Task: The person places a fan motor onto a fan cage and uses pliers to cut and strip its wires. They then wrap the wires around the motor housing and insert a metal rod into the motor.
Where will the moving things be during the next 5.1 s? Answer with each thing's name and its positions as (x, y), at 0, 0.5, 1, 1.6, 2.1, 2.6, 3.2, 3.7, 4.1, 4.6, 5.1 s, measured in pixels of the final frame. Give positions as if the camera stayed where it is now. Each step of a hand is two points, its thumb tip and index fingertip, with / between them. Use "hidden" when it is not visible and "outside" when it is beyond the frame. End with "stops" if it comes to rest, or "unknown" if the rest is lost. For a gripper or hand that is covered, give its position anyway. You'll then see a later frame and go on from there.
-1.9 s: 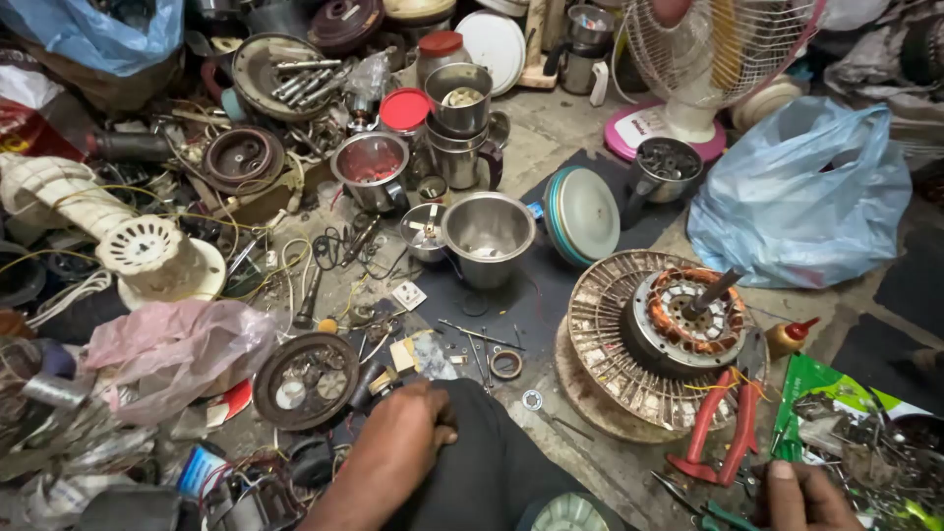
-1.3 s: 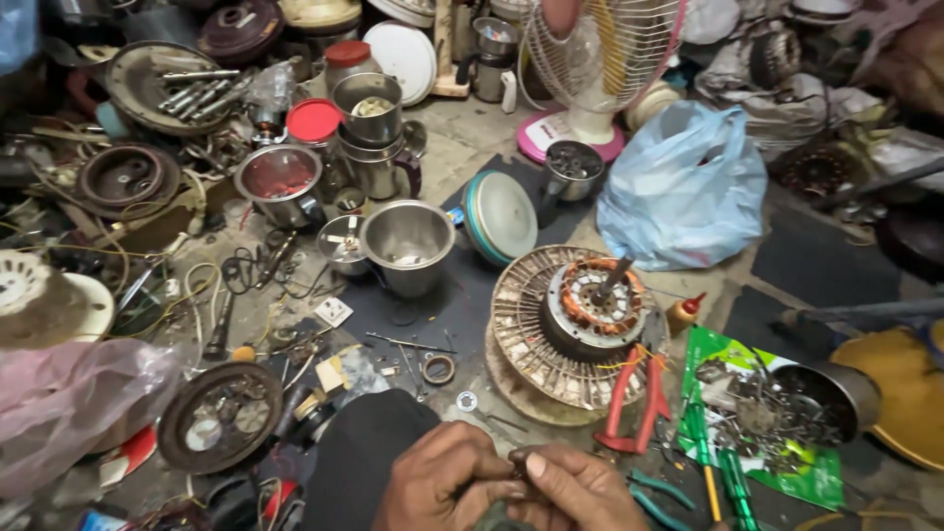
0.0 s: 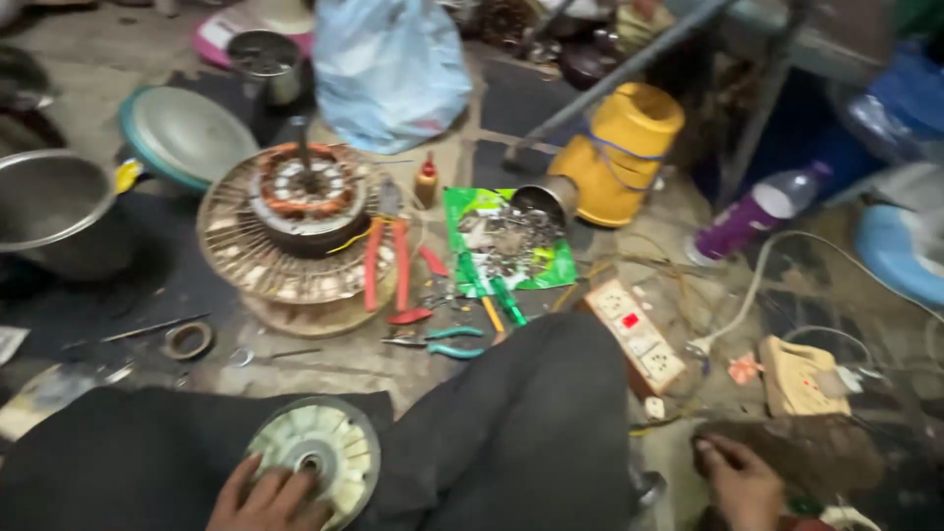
blue-grey motor end cover: (313, 460) (317, 399) (328, 173) (312, 161) (310, 162) (309, 161) (297, 184) (302, 181) (286, 181) stops
left hand: (315, 520)/(322, 504) (273, 413)/(270, 401) (184, 100)/(220, 110) (195, 86)/(189, 95) (219, 107)/(226, 108) (213, 110)/(221, 113) (221, 157)/(225, 156) (18, 296)/(16, 294) (73, 351)/(82, 336) (87, 360)/(90, 358) (222, 309)/(210, 299)
right hand: (707, 447)/(714, 440) (506, 308)/(508, 286) (353, 177)/(359, 132) (323, 135)/(338, 136) (317, 133)/(308, 95) (311, 138)/(302, 107) (311, 161)/(299, 135) (326, 164)/(321, 139) (327, 167)/(343, 139) (343, 345)/(336, 331) (276, 348)/(261, 310)

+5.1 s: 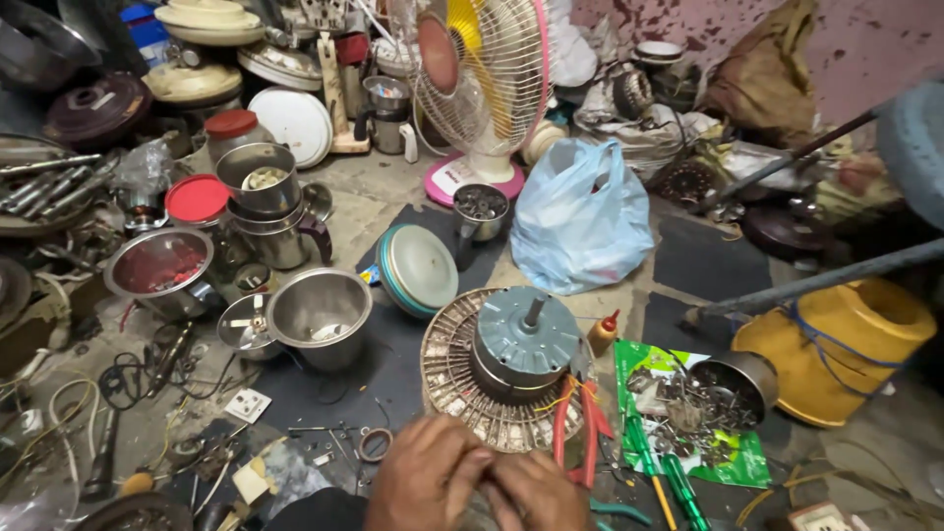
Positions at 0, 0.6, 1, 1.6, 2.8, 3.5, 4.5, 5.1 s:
blue-grey motor end cover: (527, 332) (528, 330) (526, 329) (526, 331) (528, 332) (536, 338) (564, 315) (556, 326)
fan motor body with copper windings, shaft and yellow wires: (518, 366) (522, 367) (519, 367) (518, 367) (521, 368) (528, 377) (551, 360) (544, 367)
long thin metal bolt: hidden (580, 346) (570, 341) (579, 339) (579, 344) (650, 327) (652, 369) (641, 319)
left hand: (482, 459)/(474, 447) (531, 407)/(465, 315) (527, 405)/(466, 315) (528, 397)/(466, 315) (528, 397)/(465, 314) (533, 399)/(521, 284) (564, 375)/(566, 275) (557, 389)/(552, 288)
right hand: (494, 496)/(489, 453) (579, 340)/(586, 326) (567, 355)/(572, 339) (566, 353)/(570, 345) (573, 348)/(579, 338) (638, 334)/(644, 326) (650, 367)/(656, 361) (655, 342)/(694, 290)

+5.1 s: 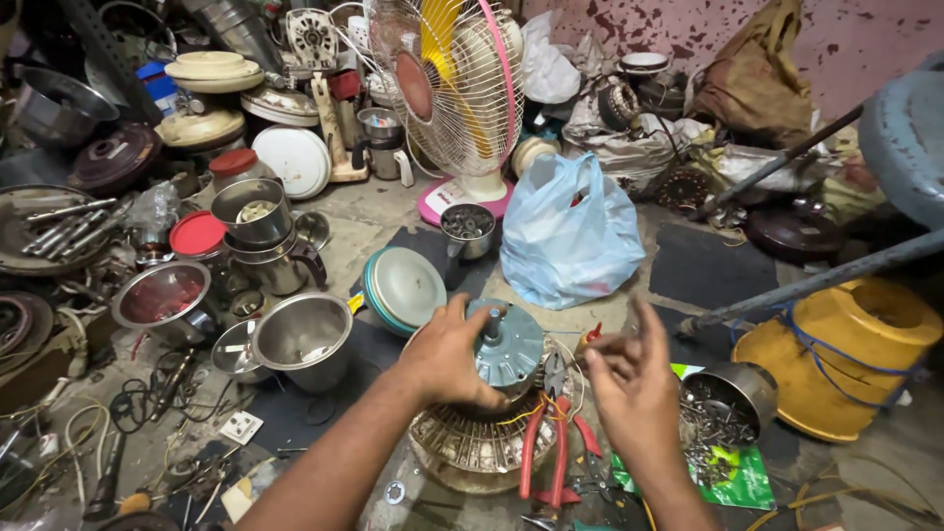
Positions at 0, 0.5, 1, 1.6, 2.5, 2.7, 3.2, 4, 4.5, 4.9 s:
blue-grey motor end cover: (504, 344) (494, 352) (486, 354) (489, 353) (490, 354) (492, 353) (490, 354) (490, 339) stops
fan motor body with copper windings, shaft and yellow wires: (501, 386) (494, 393) (484, 395) (491, 395) (495, 397) (496, 396) (494, 399) (489, 395) stops
left hand: (498, 409)/(497, 305) (485, 416)/(480, 316) (445, 341)/(459, 311) (471, 418)/(451, 307) (481, 420)/(451, 310) (485, 416)/(468, 312) (485, 409)/(472, 316) (483, 401)/(475, 301) stops
right hand: (592, 357)/(631, 301) (511, 368)/(507, 307) (510, 378)/(504, 329) (507, 377)/(499, 337) (509, 371)/(501, 342) (507, 369)/(495, 333) (507, 362)/(499, 321) (509, 372)/(495, 333) stops

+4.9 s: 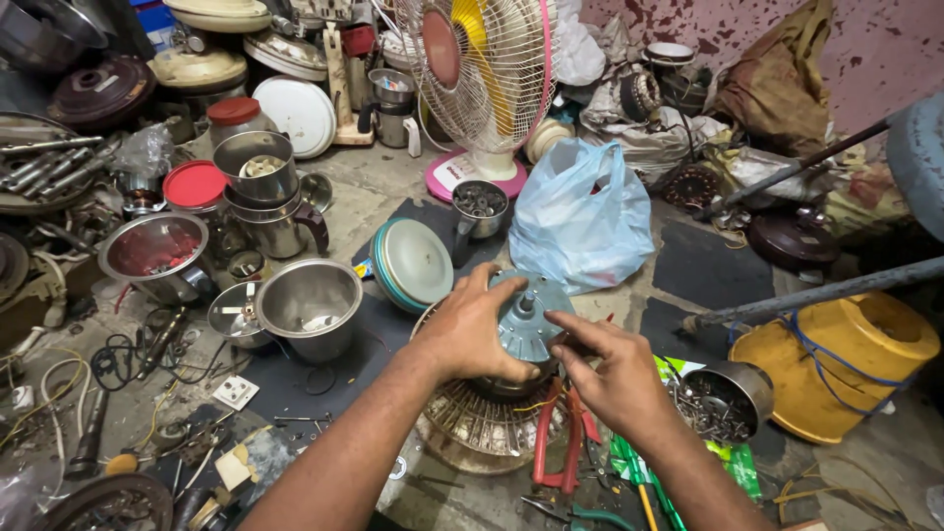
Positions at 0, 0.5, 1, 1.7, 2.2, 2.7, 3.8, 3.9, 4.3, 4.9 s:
long thin metal bolt: (301, 419) hidden hidden hidden hidden hidden (489, 249) (496, 254) (374, 296) (191, 360)
left hand: (530, 382)/(521, 277) (513, 396)/(516, 295) (515, 397)/(518, 297) (464, 371)/(424, 296) (286, 419)/(291, 414) (293, 408)/(297, 402) (483, 225)/(486, 230) (492, 229)/(493, 234) (466, 201)/(467, 209) (209, 388)/(212, 379)
right hand: (557, 354)/(550, 314) (570, 370)/(553, 330) (548, 366)/(556, 359) (564, 370)/(567, 341) (620, 409)/(628, 388) (604, 403)/(610, 381) (603, 405)/(612, 384) (602, 404)/(611, 383) (606, 402)/(611, 377) (451, 518)/(446, 504)

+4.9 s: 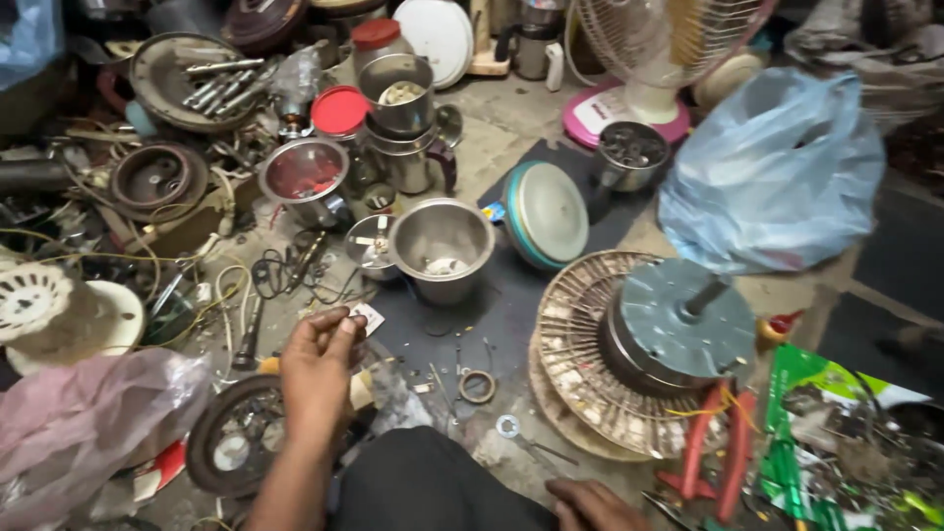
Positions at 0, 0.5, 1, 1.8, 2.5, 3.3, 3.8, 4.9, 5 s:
blue-grey motor end cover: (684, 317) (684, 317) (684, 317) (684, 317) (684, 317) (673, 318) (626, 304) (596, 290) (596, 290)
fan motor body with copper windings, shaft and yellow wires: (659, 351) (659, 351) (659, 351) (659, 351) (659, 351) (658, 364) (644, 354) (625, 326) (620, 324)
long thin metal bolt: (336, 299) hidden hidden (691, 229) (680, 255) hidden hidden hidden hidden
left hand: (349, 326)/(351, 318) (378, 313)/(373, 309) (468, 331)/(474, 333) (699, 202)/(698, 192) (680, 260)/(675, 249) (628, 290)/(621, 282) (574, 298)/(585, 308) (573, 297)/(556, 254) (567, 290)/(552, 255)
right hand: (559, 497)/(555, 482) (448, 403)/(459, 399) (489, 405)/(496, 394) (865, 392)/(880, 375) (827, 384)/(836, 367) (731, 297)/(702, 294) (676, 260)/(659, 274) (639, 373)/(704, 265) (639, 376)/(698, 268)

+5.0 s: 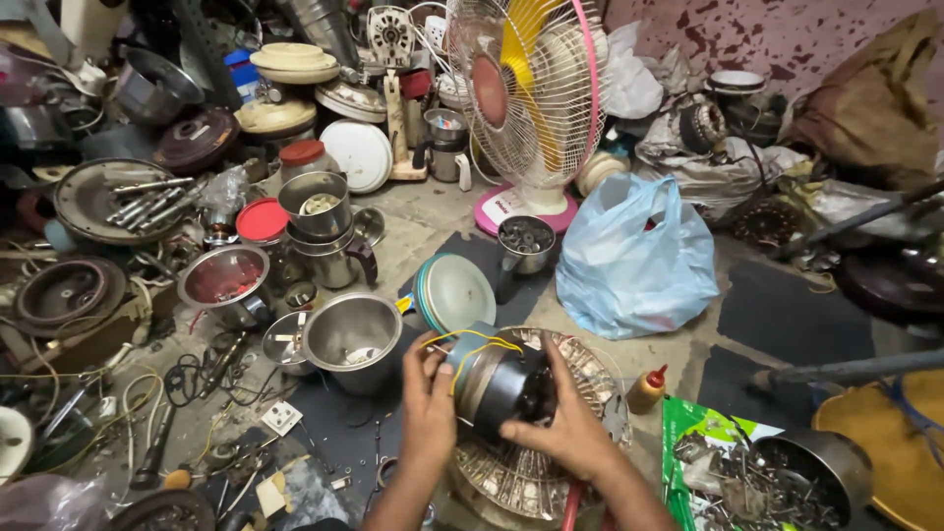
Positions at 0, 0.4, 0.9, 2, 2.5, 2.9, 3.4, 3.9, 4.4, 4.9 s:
blue-grey motor end cover: (469, 361) (470, 363) (481, 346) (495, 323) (467, 358) (463, 356) (560, 395) (573, 406) (553, 405) (554, 405)
fan motor body with copper windings, shaft and yellow wires: (504, 391) (504, 386) (511, 371) (518, 361) (507, 380) (492, 394) (563, 450) (570, 459) (550, 453) (550, 453)
left hand: (444, 365)/(432, 335) (442, 355)/(437, 331) (446, 323)/(450, 317) (474, 291)/(473, 294) (429, 314)/(465, 326) (434, 324)/(453, 337) (541, 361)/(515, 337) (559, 376)/(542, 349) (515, 361)/(514, 352) (549, 370)/(506, 330)
right hand: (504, 435)/(552, 334) (494, 434)/(562, 337) (496, 413)/(570, 338) (502, 404)/(577, 343) (504, 371)/(551, 328) (479, 381)/(517, 334) (613, 385)/(591, 375) (639, 402)/(626, 386) (605, 412)/(611, 401) (670, 345)/(669, 331)

